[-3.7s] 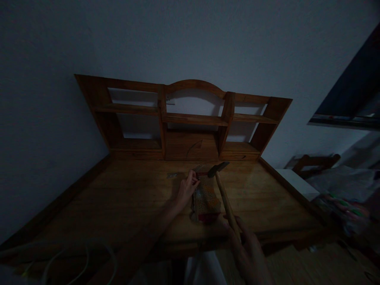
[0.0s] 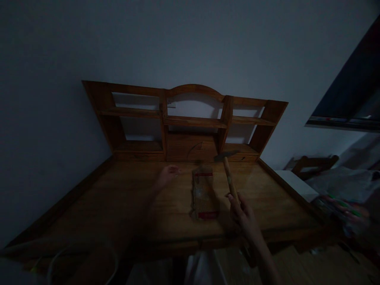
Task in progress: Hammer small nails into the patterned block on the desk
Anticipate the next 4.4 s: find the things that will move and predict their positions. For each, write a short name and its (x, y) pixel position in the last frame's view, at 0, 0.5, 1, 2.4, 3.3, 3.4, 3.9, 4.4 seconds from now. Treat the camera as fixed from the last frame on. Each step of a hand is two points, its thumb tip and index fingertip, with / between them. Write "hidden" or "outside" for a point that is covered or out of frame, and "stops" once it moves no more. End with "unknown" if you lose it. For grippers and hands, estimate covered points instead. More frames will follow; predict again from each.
wooden-handled hammer: (232, 188) (232, 194) (231, 195) (228, 196) (228, 196) (228, 197) (220, 193) (216, 195)
small metal nail: hidden (170, 173) (168, 168) (197, 180) stops
left hand: (180, 173)/(178, 170) (169, 175)/(169, 173) (171, 166)/(166, 167) (199, 182)/(198, 173) (199, 183)/(197, 175) stops
right hand: (230, 199)/(228, 197) (233, 201)/(230, 199) (232, 200)/(230, 198) (228, 201)/(226, 201) (228, 201)/(226, 200) (229, 204)/(228, 201) (222, 219)/(225, 208) (218, 219)/(221, 211)

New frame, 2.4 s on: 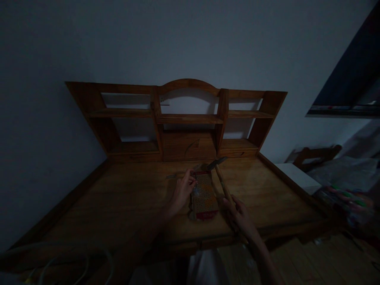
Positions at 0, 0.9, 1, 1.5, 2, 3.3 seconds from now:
wooden-handled hammer: (227, 195) (227, 194) (227, 195) (217, 192) (213, 195) (208, 199)
right hand: (227, 200)/(225, 199) (227, 200)/(225, 198) (228, 203)/(227, 199) (219, 220)/(224, 208) (215, 221)/(219, 211) (211, 218)/(212, 209)

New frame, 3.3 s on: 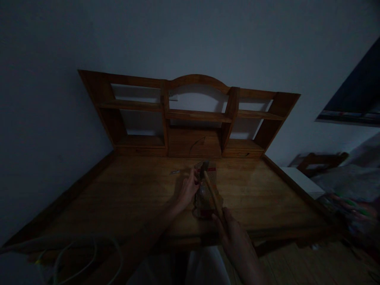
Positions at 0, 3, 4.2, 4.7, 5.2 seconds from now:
wooden-handled hammer: (214, 197) (247, 195) (242, 193) (219, 202) (218, 204)
left hand: (200, 183)/(199, 175) (202, 180)/(198, 169) (204, 184)/(201, 179) (202, 185)/(198, 181) (201, 185)/(198, 183)
right hand: (218, 215)/(218, 207) (245, 201)/(242, 201) (245, 214)/(244, 207) (227, 228)/(226, 217) (225, 231)/(224, 220)

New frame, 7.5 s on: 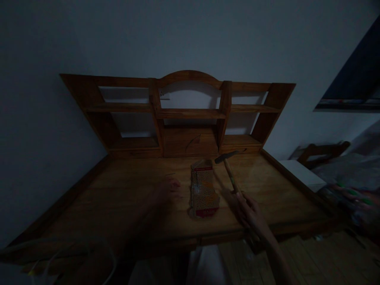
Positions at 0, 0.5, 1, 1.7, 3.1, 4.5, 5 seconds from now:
left hand: (180, 195)/(179, 188) (158, 204)/(160, 203) unknown
right hand: (239, 196)/(233, 196) (239, 195)/(233, 195) (238, 196)/(231, 196) (237, 196)/(232, 197) (238, 203)/(233, 201) stops

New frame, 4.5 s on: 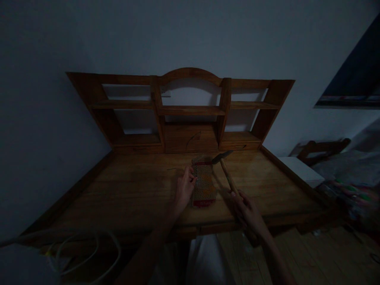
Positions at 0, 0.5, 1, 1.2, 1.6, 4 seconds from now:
wooden-handled hammer: (232, 186) (232, 186) (232, 185) (232, 186) (223, 188) (237, 181)
left hand: (197, 177)/(195, 173) (198, 179)/(195, 173) (198, 180)/(199, 180) (198, 180)/(199, 180) (197, 180)/(199, 181) (175, 169)/(175, 170)
right hand: (235, 196)/(232, 193) (235, 196)/(230, 194) (234, 196)/(231, 193) (234, 197)/(233, 193) (231, 213)/(229, 199) (238, 187)/(234, 186)

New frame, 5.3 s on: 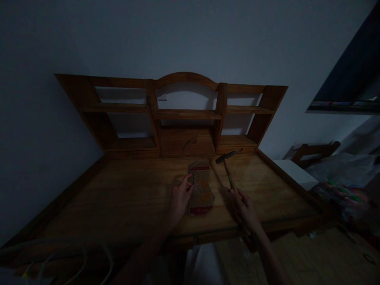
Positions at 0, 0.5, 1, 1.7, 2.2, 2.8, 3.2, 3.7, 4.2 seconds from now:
wooden-handled hammer: (233, 186) (228, 192) (215, 197) (215, 201) (222, 198) (222, 200) (223, 200) (219, 198) (212, 206)
left hand: (193, 185)/(193, 176) (194, 187)/(193, 176) (193, 188)/(191, 175) (194, 188)/(192, 176) (191, 187)/(194, 186) (190, 187)/(194, 186) (194, 188)/(195, 188) stops
right hand: (234, 193)/(230, 194) (235, 210)/(231, 205) (226, 230)/(226, 213) (226, 238)/(224, 222) (231, 236)/(227, 218) (231, 234)/(226, 219) (232, 234)/(228, 219) (231, 239)/(229, 221) (220, 234)/(219, 221)

